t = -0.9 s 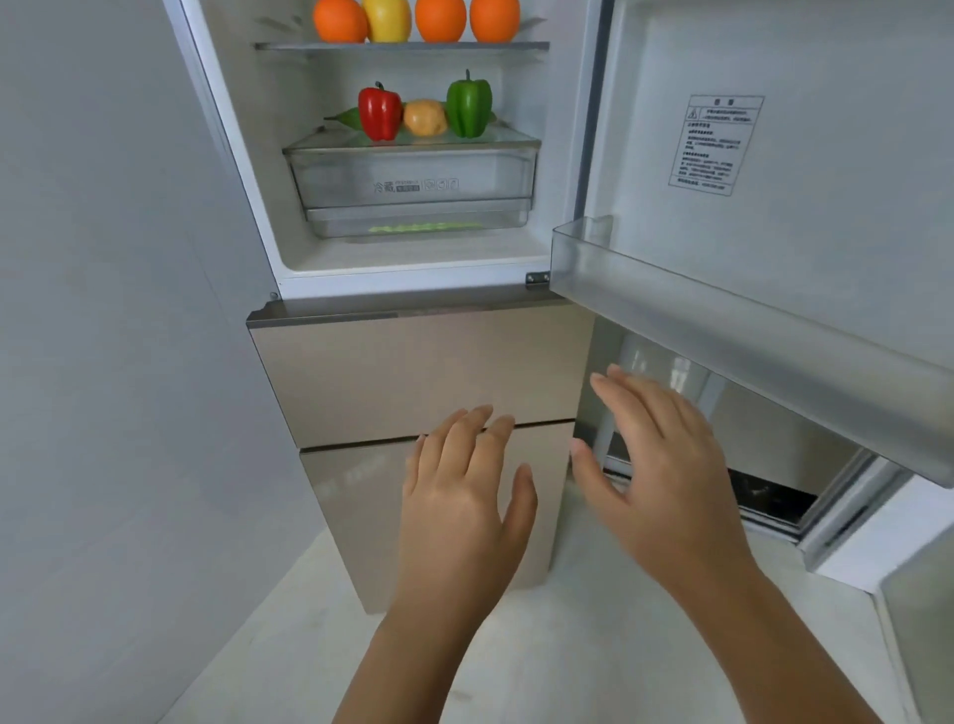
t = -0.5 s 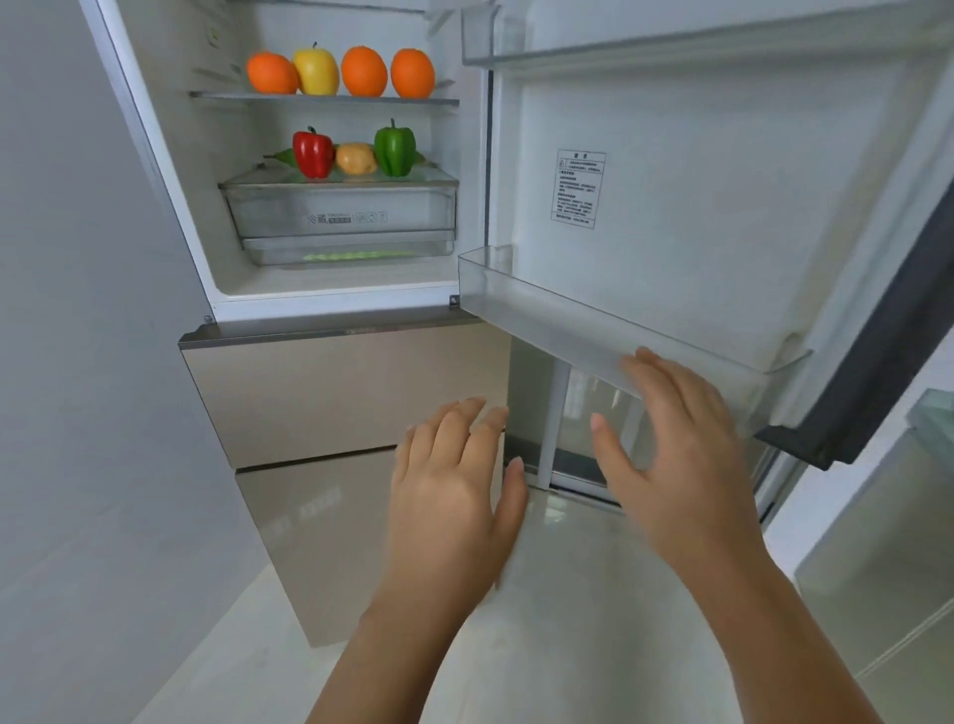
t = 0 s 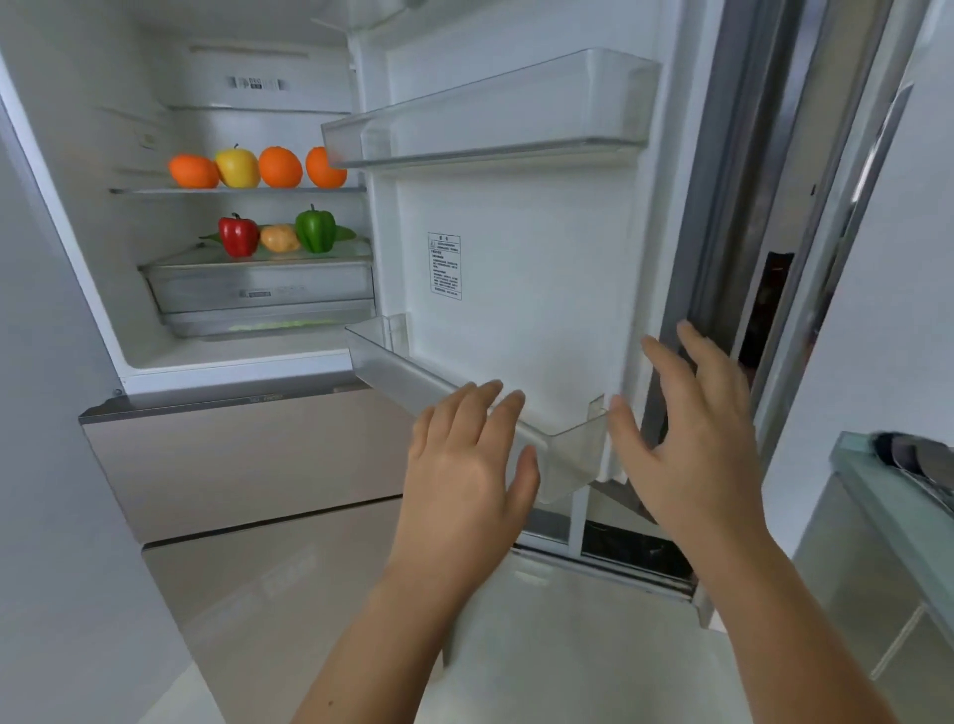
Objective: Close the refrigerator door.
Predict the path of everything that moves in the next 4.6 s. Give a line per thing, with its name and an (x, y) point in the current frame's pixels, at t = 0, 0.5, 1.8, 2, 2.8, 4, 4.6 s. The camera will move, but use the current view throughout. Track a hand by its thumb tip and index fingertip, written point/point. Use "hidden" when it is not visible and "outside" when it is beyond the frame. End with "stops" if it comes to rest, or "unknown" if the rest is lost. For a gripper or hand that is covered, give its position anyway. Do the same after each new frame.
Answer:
upper refrigerator door: (529, 246) (536, 256) (388, 282) (323, 294) (129, 287) (147, 256) (75, 236)
left hand: (523, 443)/(509, 397) (589, 472)/(574, 436) (190, 570)/(184, 513) (78, 590)/(81, 529) outside outside outside
right hand: (611, 392)/(646, 338) (643, 398)/(710, 328) (309, 510)/(344, 409) (185, 533)/(214, 429) outside (49, 373)/(51, 322) outside

